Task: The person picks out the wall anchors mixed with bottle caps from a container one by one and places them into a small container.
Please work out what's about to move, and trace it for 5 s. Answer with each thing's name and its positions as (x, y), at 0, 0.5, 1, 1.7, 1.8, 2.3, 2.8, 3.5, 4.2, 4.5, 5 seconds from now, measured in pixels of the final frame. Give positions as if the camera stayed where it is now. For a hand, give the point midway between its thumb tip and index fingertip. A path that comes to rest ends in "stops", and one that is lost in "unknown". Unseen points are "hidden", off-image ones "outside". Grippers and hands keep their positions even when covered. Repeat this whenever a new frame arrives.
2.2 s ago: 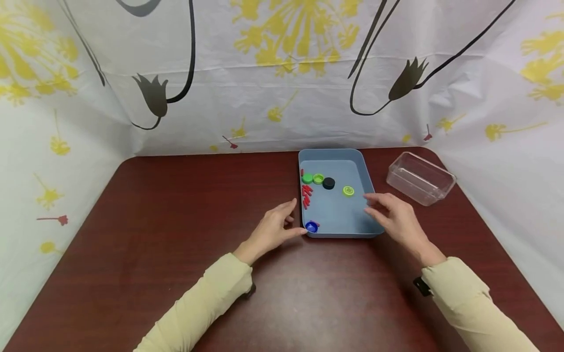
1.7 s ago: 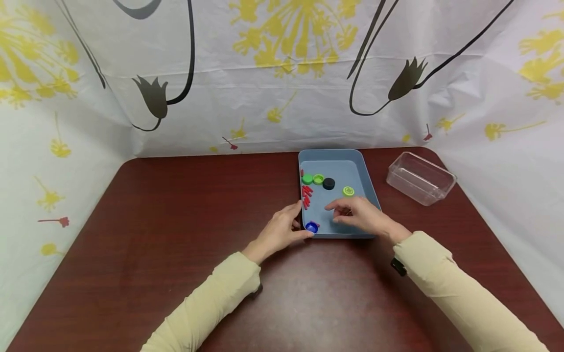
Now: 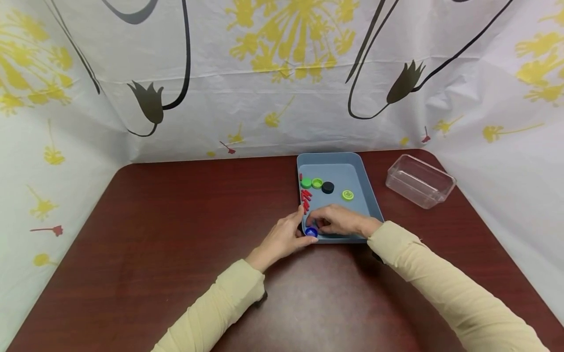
red wall anchor: hidden (316, 227) (326, 212) (405, 165) (408, 166) (407, 172) (407, 176) (398, 186) stops
right hand: (318, 231) (319, 229) (331, 215) (408, 163) (412, 163) (412, 170) (412, 173) (409, 167) (360, 160) (343, 171) (325, 189)

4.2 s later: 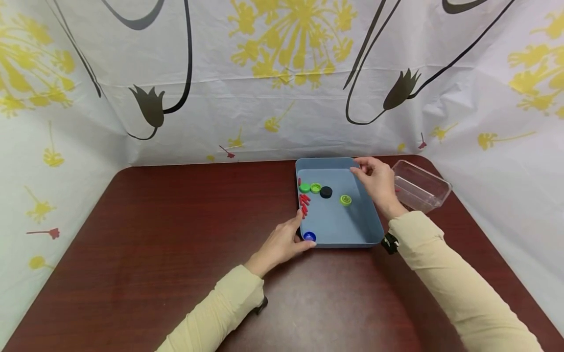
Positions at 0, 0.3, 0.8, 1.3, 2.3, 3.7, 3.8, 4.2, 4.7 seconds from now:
red wall anchor: hidden hidden hidden hidden (306, 211) (308, 210) (308, 209) (323, 193) (372, 168)
right hand: (358, 165) (341, 175) (324, 193) (312, 211) (309, 214) (313, 214) (314, 212) (327, 197) (375, 171)

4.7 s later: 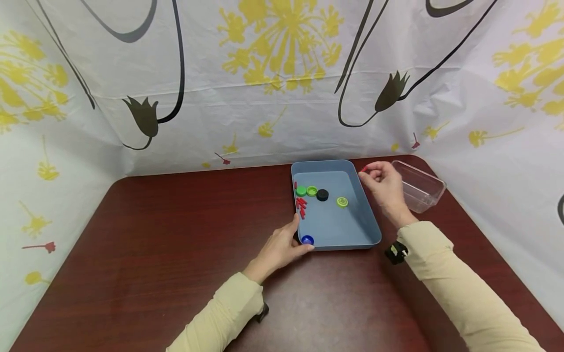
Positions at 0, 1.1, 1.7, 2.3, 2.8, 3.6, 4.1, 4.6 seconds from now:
red wall anchor: (365, 169) (407, 176) (406, 180) (392, 198) stops
right hand: (369, 172) (412, 175) (410, 179) (412, 176) (383, 167) (317, 200) (310, 214) (306, 215)

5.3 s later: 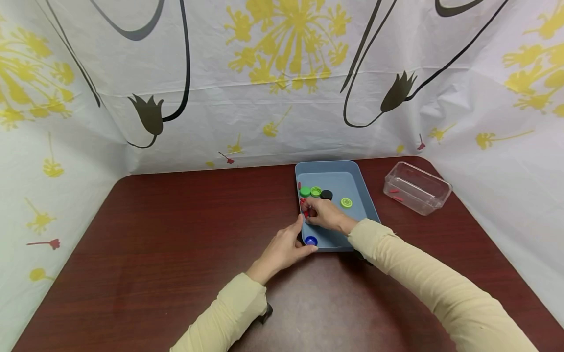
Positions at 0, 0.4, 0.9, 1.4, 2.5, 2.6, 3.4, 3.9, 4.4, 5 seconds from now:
red wall anchor: (307, 213) (307, 213) (307, 216) (313, 210) (369, 174) (379, 172) (404, 179) (405, 181) (398, 195) (398, 195)
right hand: (311, 216) (311, 218) (311, 220) (317, 215) (372, 175) (381, 173) (408, 179) (407, 181) (408, 182) (383, 172)

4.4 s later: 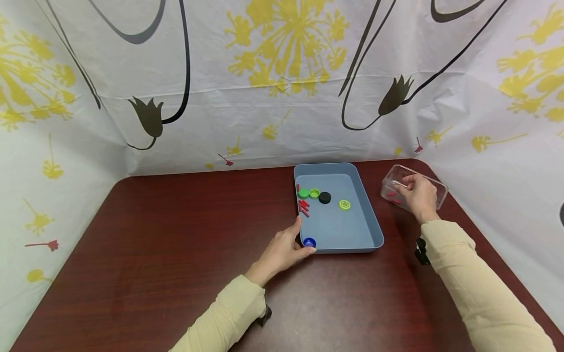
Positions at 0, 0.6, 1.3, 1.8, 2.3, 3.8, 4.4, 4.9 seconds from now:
red wall anchor: (306, 214) (306, 214) (306, 214) (306, 214) (306, 214) (307, 212) (309, 205) (316, 193)
right hand: (405, 184) (381, 174) (326, 197) (318, 210) (312, 215) (312, 216) (313, 210) (321, 197)

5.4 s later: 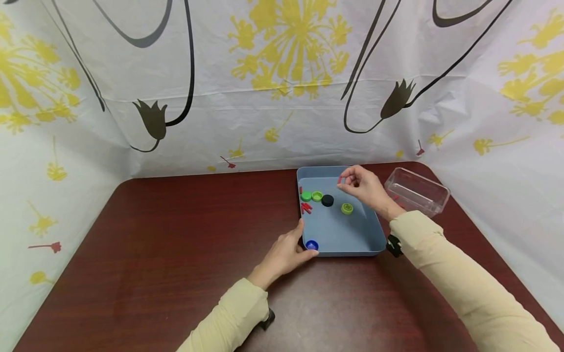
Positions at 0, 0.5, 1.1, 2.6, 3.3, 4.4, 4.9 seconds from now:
red wall anchor: (340, 180) (379, 174) (406, 177) (392, 194) stops
right hand: (346, 182) (383, 176) (410, 178) (408, 187) (372, 176) (314, 206) (314, 206)

